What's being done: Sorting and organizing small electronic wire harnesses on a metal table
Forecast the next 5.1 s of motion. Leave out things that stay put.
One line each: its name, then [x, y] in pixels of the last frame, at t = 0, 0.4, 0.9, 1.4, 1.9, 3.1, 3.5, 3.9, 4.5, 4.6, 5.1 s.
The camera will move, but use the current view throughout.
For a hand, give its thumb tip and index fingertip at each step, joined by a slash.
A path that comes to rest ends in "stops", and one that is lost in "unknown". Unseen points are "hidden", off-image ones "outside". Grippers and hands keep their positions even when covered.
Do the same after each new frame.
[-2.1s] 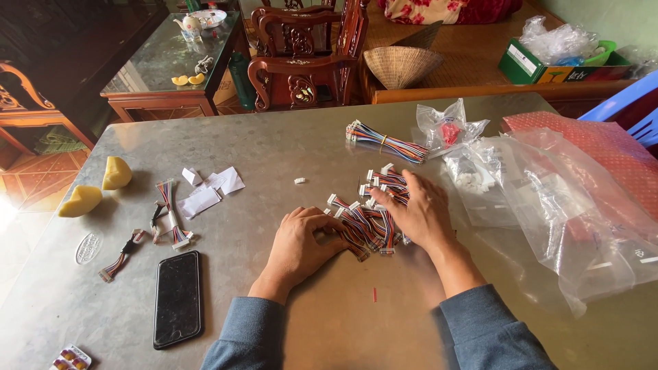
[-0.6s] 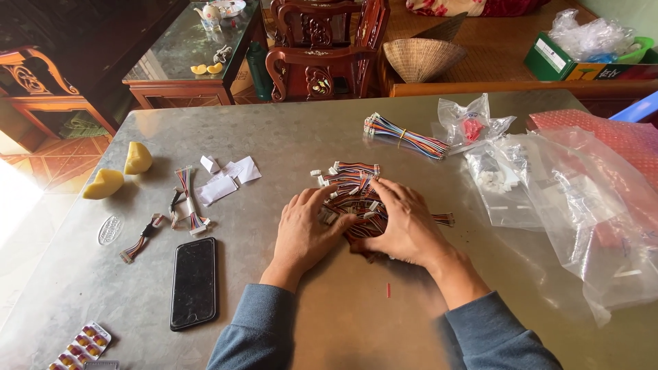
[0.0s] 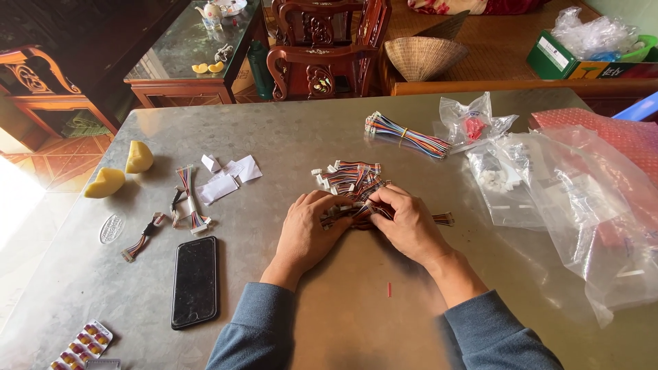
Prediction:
pile of short multicolored wire harnesses: [356, 193] [351, 199] [349, 206] [350, 208] [348, 203] [344, 206] [346, 204] [345, 208] [344, 205] stops
left hand: [350, 221]/[349, 200] [336, 217]/[339, 212] [338, 210]/[330, 183] [323, 206]/[331, 187] [331, 204]/[325, 180] [330, 193]/[326, 193] [325, 201]/[323, 182] [331, 192]/[327, 197] [334, 195]/[331, 180] [334, 194]/[332, 181] [304, 182]/[303, 186]
right hand: [372, 217]/[370, 207] [347, 245]/[362, 163] [346, 245]/[350, 172] [364, 218]/[348, 186] [376, 210]/[355, 184] [353, 210]/[344, 192] [353, 195]/[354, 185] [349, 199]/[345, 188] [349, 201]/[339, 187] [351, 199]/[340, 186] [343, 208]/[354, 164]

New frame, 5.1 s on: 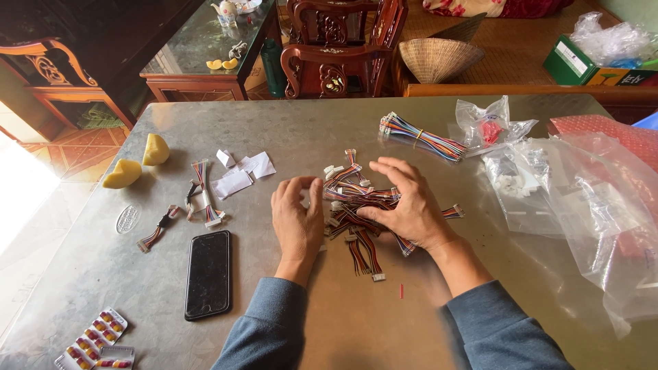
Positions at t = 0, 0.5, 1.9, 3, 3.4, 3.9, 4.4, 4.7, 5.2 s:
pile of short multicolored wire harnesses: [360, 201] [362, 187] [362, 187] [359, 186] [360, 181] [359, 179] [357, 186] [362, 182] [362, 182]
single short multicolored wire harness: [450, 213] [450, 213] [450, 213] hidden hidden hidden hidden [402, 205] [411, 218]
left hand: [319, 180]/[318, 184] [333, 195]/[330, 196] [300, 176]/[321, 211] [350, 203]/[351, 205] [362, 221]/[363, 202] [347, 209]/[360, 201] [331, 201]/[342, 195] [314, 185]/[324, 187] [327, 202]/[333, 189]
right hand: [358, 207]/[371, 164] [354, 234]/[356, 217] [362, 253]/[360, 253] [390, 211]/[389, 201] [380, 214]/[376, 205] [363, 209]/[363, 205] [366, 197]/[370, 194] [402, 216]/[404, 198] [409, 214]/[408, 210]

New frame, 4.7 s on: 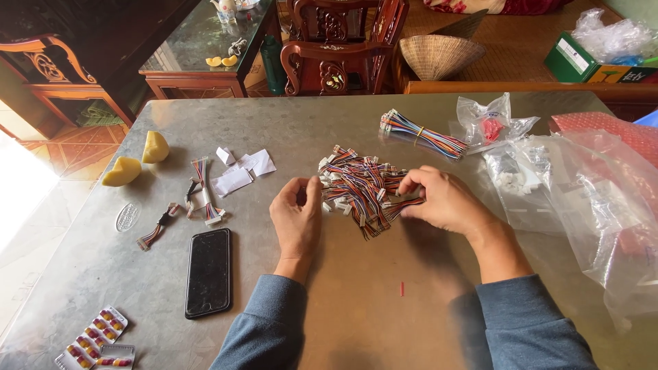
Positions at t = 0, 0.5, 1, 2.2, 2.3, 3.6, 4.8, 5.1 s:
single short multicolored wire harness: [403, 203] [412, 217] [362, 233] [371, 199] [370, 201] [383, 191] [378, 193] [378, 192]
small white plastic connector housing: hidden hidden hidden hidden hidden [333, 193] [353, 198] [348, 194]
left hand: [315, 184]/[325, 186] [327, 200]/[334, 187] [350, 205]/[350, 197] [358, 206]/[362, 211] [360, 207]/[362, 212] [348, 201]/[347, 195] [357, 201]/[357, 199] [351, 197]/[351, 183]
right hand: [403, 214]/[405, 197] [410, 213]/[409, 209] [358, 224]/[357, 225] [364, 196]/[368, 201] [367, 194]/[372, 195] [378, 199]/[376, 192] [361, 201]/[366, 198] [361, 196]/[365, 197]

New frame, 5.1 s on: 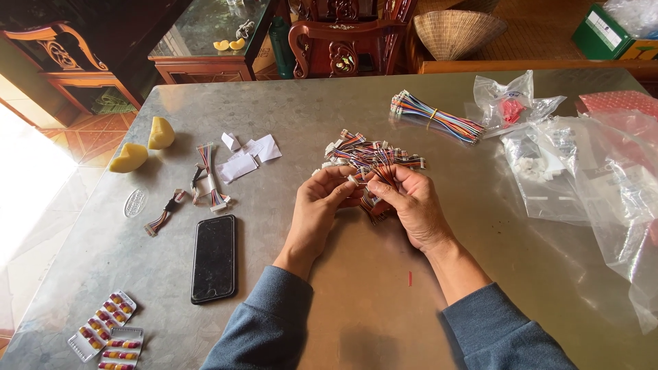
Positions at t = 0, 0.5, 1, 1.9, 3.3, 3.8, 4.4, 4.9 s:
small white plastic connector housing: [352, 180] [356, 180] [357, 183] [358, 185] stops
left hand: [355, 183]/[354, 169] [358, 182]/[361, 166] [353, 184]/[357, 173] [351, 185]/[357, 173] [361, 193]/[366, 174] [361, 191]/[366, 176] [363, 184]/[365, 182] [360, 193]/[365, 174]
right hand: [365, 183]/[369, 183] [362, 185]/[368, 186] [360, 190]/[366, 190] [362, 193]/[365, 190] [372, 194]/[379, 191] stops

